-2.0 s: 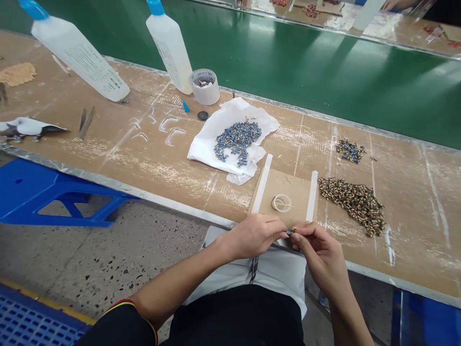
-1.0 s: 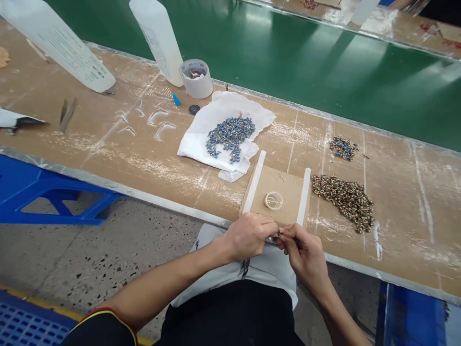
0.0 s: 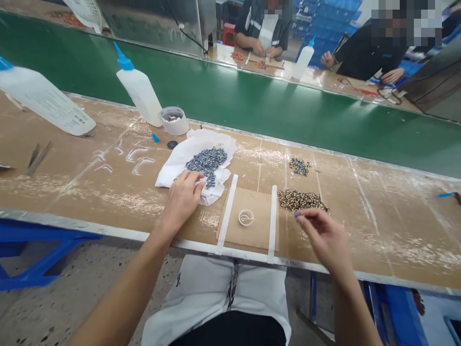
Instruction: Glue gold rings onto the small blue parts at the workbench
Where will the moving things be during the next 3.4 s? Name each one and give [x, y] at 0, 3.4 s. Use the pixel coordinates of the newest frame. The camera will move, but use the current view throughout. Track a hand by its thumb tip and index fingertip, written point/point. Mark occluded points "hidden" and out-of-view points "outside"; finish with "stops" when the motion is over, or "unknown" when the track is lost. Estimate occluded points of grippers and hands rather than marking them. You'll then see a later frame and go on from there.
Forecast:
left hand: [205, 184]/[206, 183] [202, 171]/[199, 171]
right hand: [299, 218]/[297, 216] [298, 260]/[310, 257]

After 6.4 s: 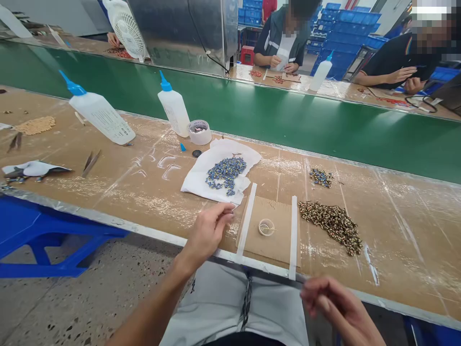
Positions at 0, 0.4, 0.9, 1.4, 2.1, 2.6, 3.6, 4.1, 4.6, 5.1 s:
thin wooden glue stick: [269, 229] [269, 229] [267, 225] [281, 240] [273, 241] [271, 243] [269, 227] stops
small gold ring: hidden hidden hidden hidden hidden hidden hidden hidden [347, 260] [276, 246]
left hand: [231, 215]/[235, 214] [253, 247]/[258, 247] [258, 245]/[262, 249] [261, 247]/[263, 248] [263, 247]/[265, 250] [262, 248]/[265, 250] [258, 247]/[259, 248] [259, 244]/[259, 245] [263, 250]/[267, 251] [263, 250]/[267, 250]
right hand: [310, 281]/[301, 277] [281, 237]/[281, 228] [271, 225]/[266, 225] [293, 238]/[289, 238] [281, 240]/[278, 239] [279, 245]/[277, 241] [310, 238]/[308, 233] [357, 256]/[351, 251] [350, 263]/[348, 260] [279, 252]/[278, 250]

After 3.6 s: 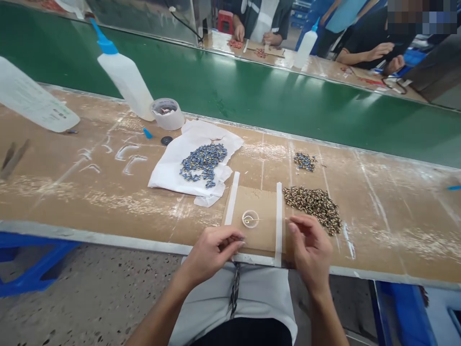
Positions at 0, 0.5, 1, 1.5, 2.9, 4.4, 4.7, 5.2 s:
small blue part: [244, 240] [245, 238] [251, 245] [250, 244] [247, 249] [249, 250] [248, 254] [249, 255]
small gold ring: hidden hidden [329, 242] [261, 240] [251, 248] [253, 248] [252, 252] [251, 254]
left hand: [242, 243]/[243, 243] [242, 241]/[243, 241] [247, 247]/[251, 247] [247, 246]/[251, 246] [244, 248]/[241, 258] [246, 252]/[246, 257] [245, 254]/[242, 262] [239, 255]/[240, 264]
right hand: [294, 228]/[293, 222] [338, 238]/[332, 234] [332, 245]/[329, 242] [263, 247]/[263, 244] [251, 251]/[255, 259] [256, 254]/[254, 252] [254, 256]/[255, 263] [255, 256]/[260, 268]

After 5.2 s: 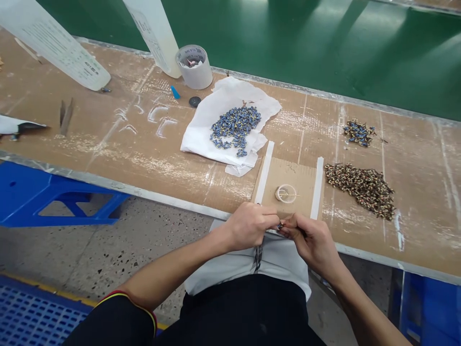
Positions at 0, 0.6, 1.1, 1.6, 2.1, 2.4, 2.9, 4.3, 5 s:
small blue part: [279, 225] [281, 224] [278, 227] [295, 262] [297, 260] [295, 257] [299, 289] [298, 247] [363, 130]
small gold ring: [281, 225] [284, 223] [281, 226] [299, 263] [301, 262] [299, 259] [304, 289] [305, 247] [367, 130]
left hand: [269, 224]/[268, 231] [279, 225]/[274, 232] [271, 226]/[269, 233] [301, 265]/[280, 278] [298, 264]/[285, 280] [295, 261]/[291, 275] [298, 296]/[294, 314] [263, 221]/[257, 232] [235, 150]/[235, 147]
right hand: [286, 227]/[290, 239] [288, 227]/[285, 230] [285, 228]/[287, 238] [301, 261]/[299, 262] [302, 264]/[304, 260] [302, 261]/[301, 259] [307, 289]/[306, 298] [312, 255]/[305, 250] [367, 130]/[364, 134]

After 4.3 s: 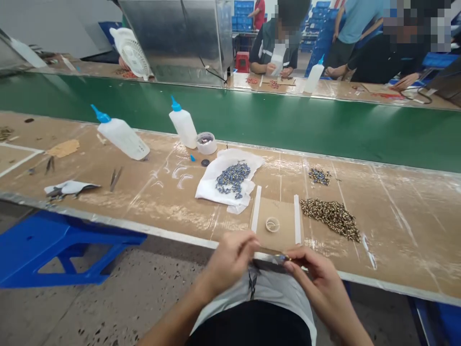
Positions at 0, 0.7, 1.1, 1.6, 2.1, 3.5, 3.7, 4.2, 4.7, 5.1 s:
thin wooden glue stick: [274, 225] [274, 225] [274, 225] [274, 225] [274, 225] hidden [272, 224] [276, 224] [282, 228] [279, 236]
small blue part: [282, 259] [322, 173] hidden hidden hidden hidden hidden hidden hidden hidden
small gold ring: [286, 258] [324, 173] hidden hidden hidden hidden hidden hidden hidden hidden
small blue part: hidden hidden hidden [228, 188] [237, 214] [255, 234] [258, 236] [267, 240] [269, 235] [270, 238]
left hand: [255, 239]/[253, 249] [236, 194]/[236, 192] [234, 191]/[235, 192] [228, 192]/[229, 192] [237, 215]/[240, 214] [255, 236]/[256, 237] [259, 237]/[258, 239] [267, 242]/[266, 243] [267, 239]/[270, 240] [269, 241]/[272, 242]
right hand: [290, 262]/[287, 261] [323, 174]/[323, 176] [331, 213]/[329, 213] [323, 228]/[321, 228] [319, 228]/[318, 229] [271, 223]/[268, 224] [272, 222]/[270, 224] [280, 222]/[275, 224] [290, 225]/[289, 224] [288, 234]/[286, 232]

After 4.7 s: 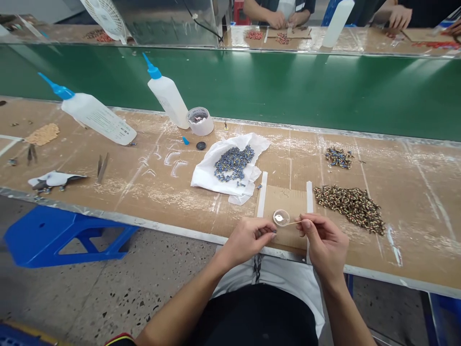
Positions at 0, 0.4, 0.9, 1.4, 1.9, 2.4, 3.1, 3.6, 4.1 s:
thin wooden glue stick: [292, 223] [288, 232] [286, 233] [285, 232] [284, 217] stops
small blue part: [276, 231] [278, 234] [277, 234] [277, 234] [276, 234] [275, 230] [279, 234] [279, 237] [280, 241]
small gold ring: hidden hidden hidden hidden hidden hidden hidden [376, 231] [358, 242]
left hand: [274, 236]/[277, 236] [277, 237]/[279, 238] [277, 237]/[280, 238] [276, 237]/[279, 238] [273, 236]/[277, 238] [272, 232]/[274, 233] [278, 238]/[278, 239] [277, 239]/[279, 241] [279, 245]/[281, 245]
right hand: [303, 221]/[301, 219] [299, 230]/[297, 227] [293, 233]/[291, 229] [293, 233]/[290, 231] [292, 223]/[286, 215] [399, 239]/[395, 234] [387, 236]/[386, 231] [380, 235]/[374, 232] [358, 247]/[358, 240]

